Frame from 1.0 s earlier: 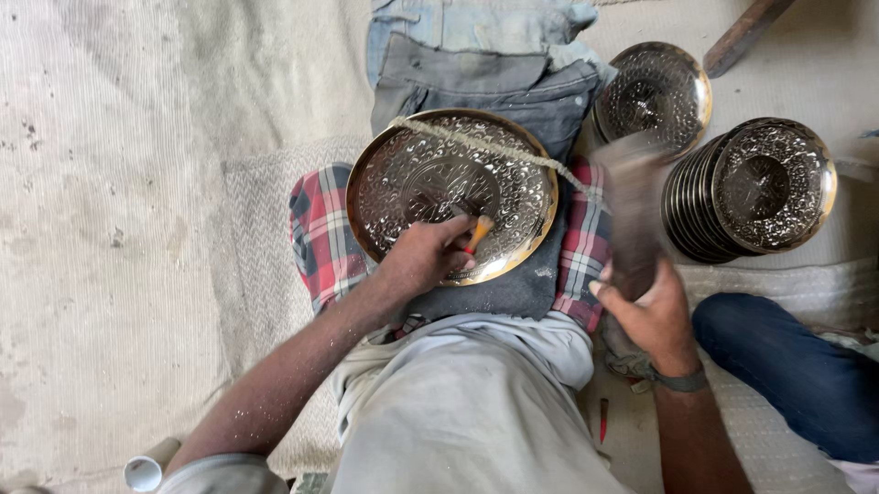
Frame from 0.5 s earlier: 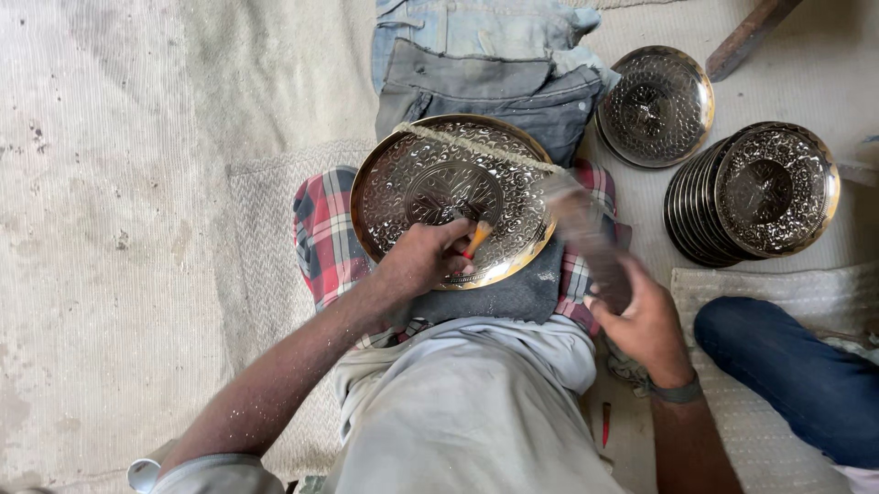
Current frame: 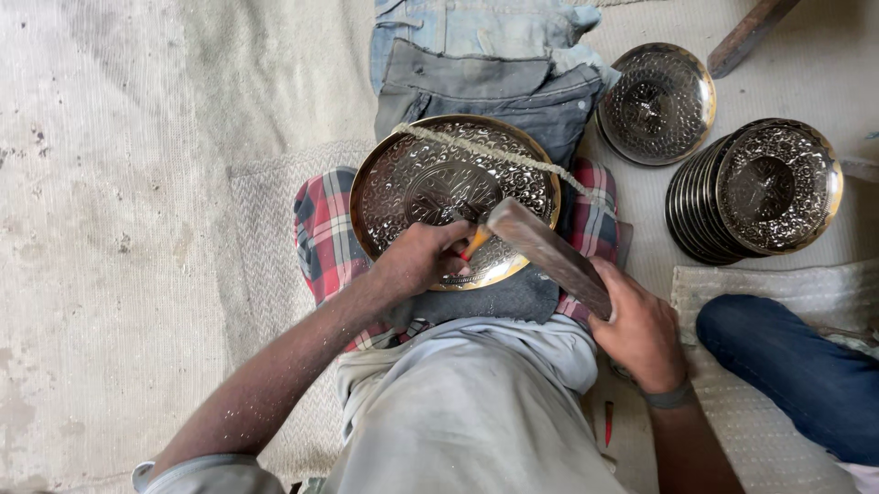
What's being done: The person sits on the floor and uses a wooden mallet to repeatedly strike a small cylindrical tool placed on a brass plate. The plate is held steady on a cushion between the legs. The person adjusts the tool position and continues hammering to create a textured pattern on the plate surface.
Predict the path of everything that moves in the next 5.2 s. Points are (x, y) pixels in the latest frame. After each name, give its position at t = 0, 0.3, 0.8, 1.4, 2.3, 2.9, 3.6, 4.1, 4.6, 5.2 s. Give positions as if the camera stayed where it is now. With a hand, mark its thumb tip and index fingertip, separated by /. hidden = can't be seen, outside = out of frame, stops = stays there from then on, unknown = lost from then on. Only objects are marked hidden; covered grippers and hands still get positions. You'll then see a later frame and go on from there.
wooden mallet: (552, 257) (590, 248) (571, 264) (623, 257) (542, 274) (552, 280) (601, 163) (685, 317) (594, 328) (628, 292)
small orange and red chisel: (475, 243) (475, 243) (473, 247) (473, 249) (468, 250) (461, 239) (493, 250) (520, 270) (514, 299) (522, 271)
left hand: (470, 268)/(474, 236) (467, 267)/(475, 235) (462, 268)/(475, 235) (459, 272)/(475, 235) (456, 270)/(469, 242) (447, 248)/(462, 228) (489, 279)/(498, 235) (504, 290)/(539, 261) (500, 305)/(539, 293) (500, 290)/(535, 267)
right hand: (587, 306)/(602, 260) (584, 305)/(600, 261) (581, 313)/(596, 271) (578, 314)/(593, 282) (577, 328)/(586, 283) (570, 325)/(583, 286) (564, 237)/(596, 188) (610, 349)/(636, 325) (610, 366)/(639, 331) (622, 345)/(646, 308)

